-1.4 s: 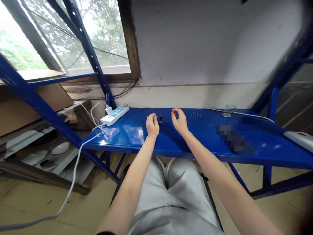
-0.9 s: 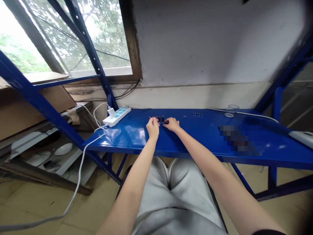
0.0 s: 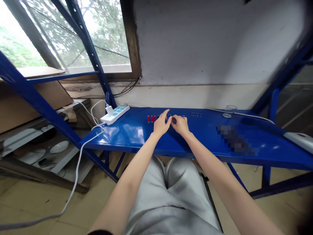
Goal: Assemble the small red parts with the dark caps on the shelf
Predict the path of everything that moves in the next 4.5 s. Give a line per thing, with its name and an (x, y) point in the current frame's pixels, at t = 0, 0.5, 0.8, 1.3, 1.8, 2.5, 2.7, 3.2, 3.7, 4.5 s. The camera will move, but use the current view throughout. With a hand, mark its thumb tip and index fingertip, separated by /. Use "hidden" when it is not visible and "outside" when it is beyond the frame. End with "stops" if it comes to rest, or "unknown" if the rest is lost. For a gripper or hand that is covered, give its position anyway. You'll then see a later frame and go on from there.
small dark cylindrical cap: (169, 121) (173, 121) (173, 121) (172, 121) (171, 121) (168, 121) (167, 120) (169, 121) (170, 123) (177, 117)
left hand: (170, 118)/(169, 112) (170, 123)/(172, 121) (171, 122)/(171, 121) (169, 119)/(170, 124) (167, 117)/(168, 126) (166, 118)/(167, 123) (163, 117)/(165, 122) (168, 118)/(168, 122) (168, 119)/(170, 121) (167, 122)/(170, 123)
right hand: (171, 120)/(171, 121) (180, 119)/(175, 118) (178, 117)/(176, 123) (178, 117)/(175, 123) (176, 118)/(174, 124) (173, 122)/(171, 120) (172, 123)/(171, 122) (172, 121)/(171, 122) (169, 126)/(171, 127) (176, 119)/(177, 120)

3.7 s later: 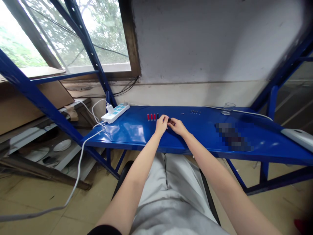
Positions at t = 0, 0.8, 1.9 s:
small dark cylindrical cap: (169, 120) (176, 114) (176, 115)
right hand: (168, 123)/(170, 125) (175, 117)/(176, 117) (177, 118)/(178, 118)

